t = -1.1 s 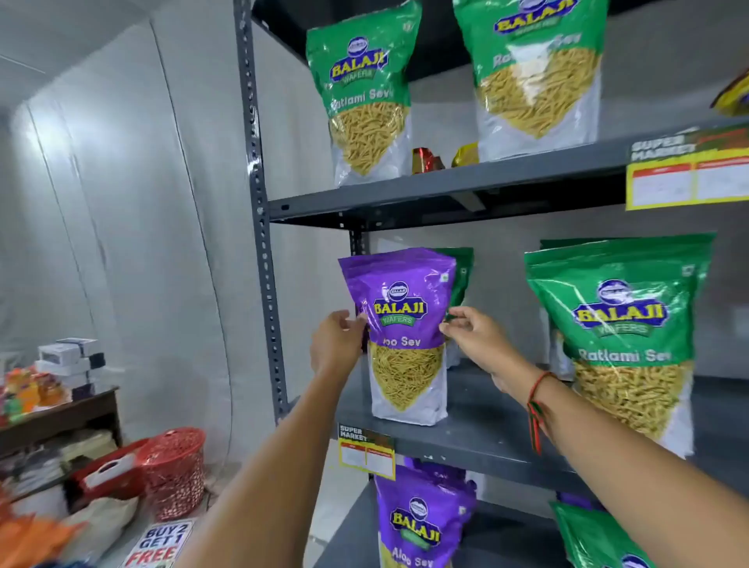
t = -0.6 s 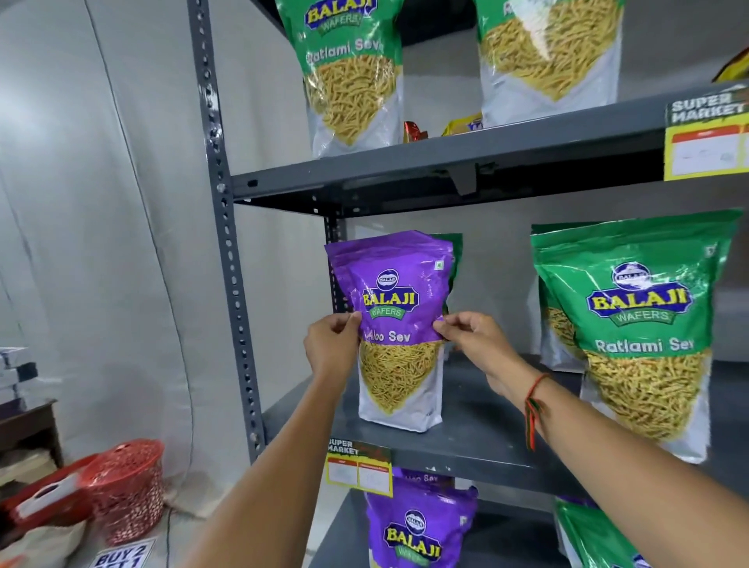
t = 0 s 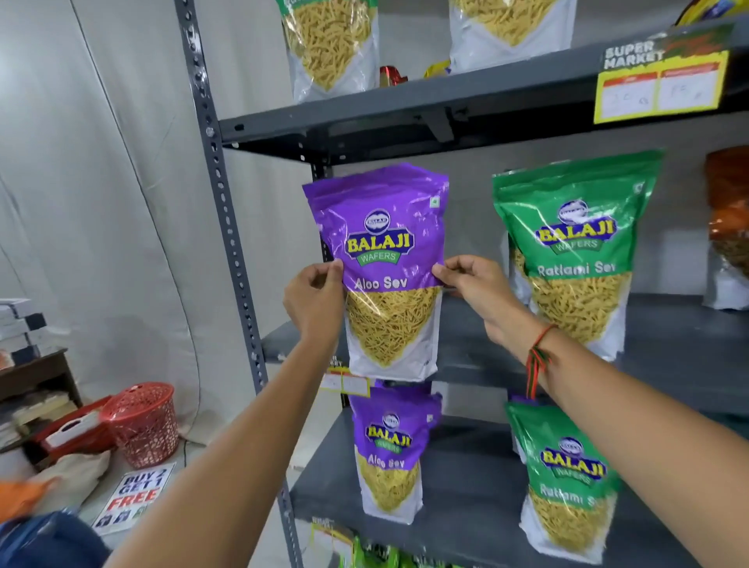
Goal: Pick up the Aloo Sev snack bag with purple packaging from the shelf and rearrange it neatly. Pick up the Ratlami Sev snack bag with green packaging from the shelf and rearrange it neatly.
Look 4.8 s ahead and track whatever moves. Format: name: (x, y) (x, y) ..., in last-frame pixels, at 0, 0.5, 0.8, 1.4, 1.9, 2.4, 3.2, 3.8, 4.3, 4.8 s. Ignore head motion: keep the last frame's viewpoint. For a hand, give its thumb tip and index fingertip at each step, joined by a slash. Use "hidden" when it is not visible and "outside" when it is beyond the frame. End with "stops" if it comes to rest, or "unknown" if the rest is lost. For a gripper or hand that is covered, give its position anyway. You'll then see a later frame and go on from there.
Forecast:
purple Aloo Sev snack bag: (385, 274) (441, 418) (459, 461) (458, 471) stops
green Ratlami Sev snack bag: (569, 483) (569, 483) (569, 483) (569, 483) (569, 483) (569, 483) (598, 500) (615, 460) (440, 254) (394, 265)
left hand: (335, 260)/(340, 267) (388, 403)/(393, 412) (418, 453)/(420, 464) (421, 458)/(422, 466) (457, 488)/(458, 497) (543, 497)/(525, 492) (556, 494)/(554, 498) (554, 445)/(554, 447) (392, 241)/(395, 248) (358, 257)/(358, 260)
right hand: (432, 270)/(435, 274) (496, 407)/(503, 411) (506, 460)/(506, 458) (495, 470)/(497, 478) (541, 493)/(538, 489) (625, 514)/(628, 505) (648, 511)/(646, 516) (688, 476)/(684, 483) (489, 261)/(488, 262) (436, 268)/(433, 268)

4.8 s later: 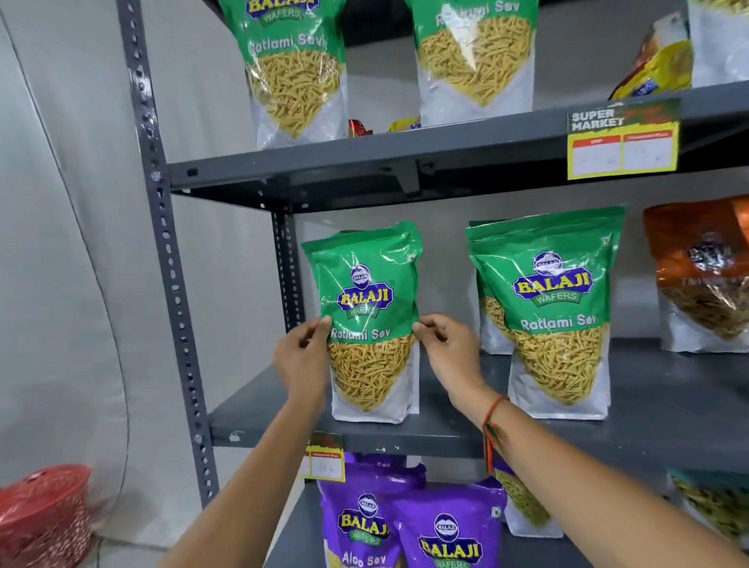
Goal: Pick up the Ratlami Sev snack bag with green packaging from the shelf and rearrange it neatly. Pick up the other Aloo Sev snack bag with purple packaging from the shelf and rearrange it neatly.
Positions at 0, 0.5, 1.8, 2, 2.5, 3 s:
purple Aloo Sev snack bag: (451, 546) (451, 546) (451, 546) (451, 546) outside (501, 566)
green Ratlami Sev snack bag: (370, 324) (369, 323) (349, 324) stops
left hand: (330, 316)/(330, 321) (379, 413)/(344, 367) (379, 466)/(356, 445) outside/(402, 567) outside outside
right hand: (416, 325)/(412, 325) (391, 413)/(406, 358) (444, 483)/(434, 452) outside outside outside

